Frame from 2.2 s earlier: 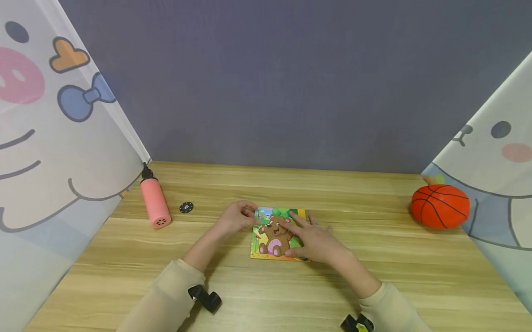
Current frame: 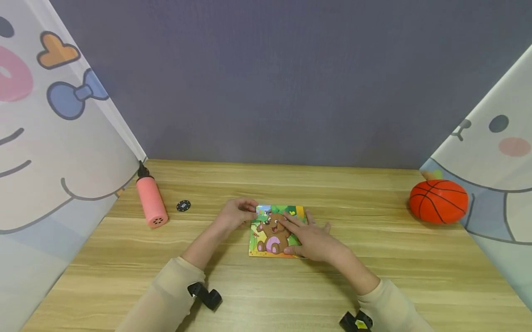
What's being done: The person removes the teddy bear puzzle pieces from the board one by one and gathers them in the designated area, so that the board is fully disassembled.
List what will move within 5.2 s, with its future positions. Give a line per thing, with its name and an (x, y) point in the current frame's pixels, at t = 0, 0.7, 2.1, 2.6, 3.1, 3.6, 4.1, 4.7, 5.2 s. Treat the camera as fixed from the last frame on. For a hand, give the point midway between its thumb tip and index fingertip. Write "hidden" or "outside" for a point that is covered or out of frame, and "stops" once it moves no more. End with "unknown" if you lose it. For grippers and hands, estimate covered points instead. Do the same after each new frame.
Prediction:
blue sky corner puzzle piece: (262, 214) (260, 211) (232, 216) (219, 216) (207, 216) (201, 217) (202, 218) hidden hidden
left hand: (256, 215) (253, 208) (223, 212) (211, 212) (198, 212) (192, 212) (193, 213) (210, 209) (229, 211)
right hand: (280, 239) (281, 238) (289, 234) (290, 233) unknown

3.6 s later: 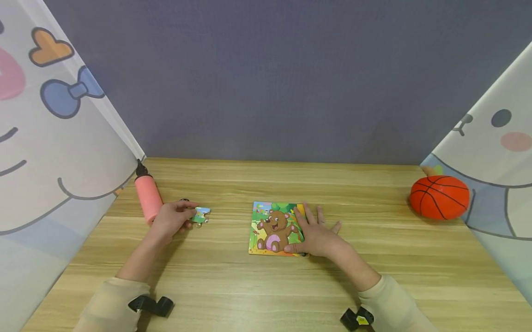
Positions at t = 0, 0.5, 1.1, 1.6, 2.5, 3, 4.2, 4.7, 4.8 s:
left hand: (191, 210) (193, 212) (209, 208) (229, 210) (265, 211) (270, 214) (271, 220) stops

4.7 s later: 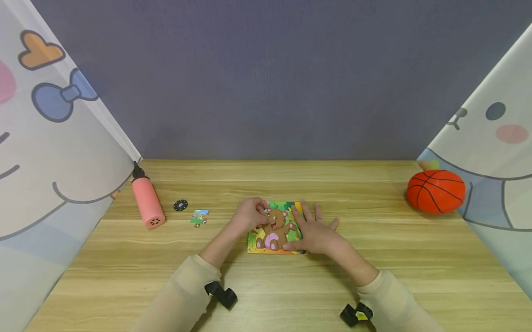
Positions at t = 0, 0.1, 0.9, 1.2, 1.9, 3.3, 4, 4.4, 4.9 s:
bear head puzzle piece: (277, 209) (277, 209) (277, 209) (276, 209) (277, 208) (272, 206) (255, 207) (243, 207) (235, 210)
left hand: (269, 219) (269, 219) (269, 219) (269, 219) (268, 213) (263, 208) (245, 208) (232, 209) (221, 211)

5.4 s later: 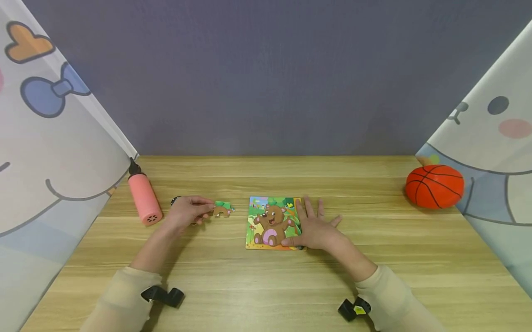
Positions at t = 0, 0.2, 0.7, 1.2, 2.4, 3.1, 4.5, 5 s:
left hand: (209, 209) (207, 209) (204, 210) (212, 206) (257, 212) (278, 213) (284, 209) (285, 207)

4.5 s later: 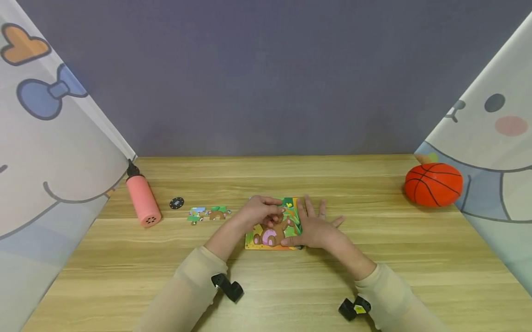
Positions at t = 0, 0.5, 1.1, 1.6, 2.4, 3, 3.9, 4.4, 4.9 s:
green foliage corner puzzle piece: (288, 206) (288, 205) (287, 204) (284, 204) (267, 202) (254, 204) (241, 210) (238, 213) (237, 214)
left hand: (283, 209) (284, 207) (284, 206) (281, 204) (261, 203) (246, 205) (230, 212) (229, 214) (227, 215)

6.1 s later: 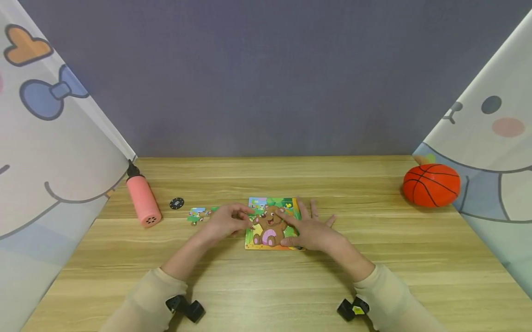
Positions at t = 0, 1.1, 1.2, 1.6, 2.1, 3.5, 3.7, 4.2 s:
bear paw puzzle piece: (257, 221) (257, 221) (256, 222) (256, 221) (256, 220) (238, 218) (232, 219) (222, 221)
left hand: (251, 223) (254, 226) (254, 226) (254, 223) (254, 222) (231, 216) (225, 217) (214, 219)

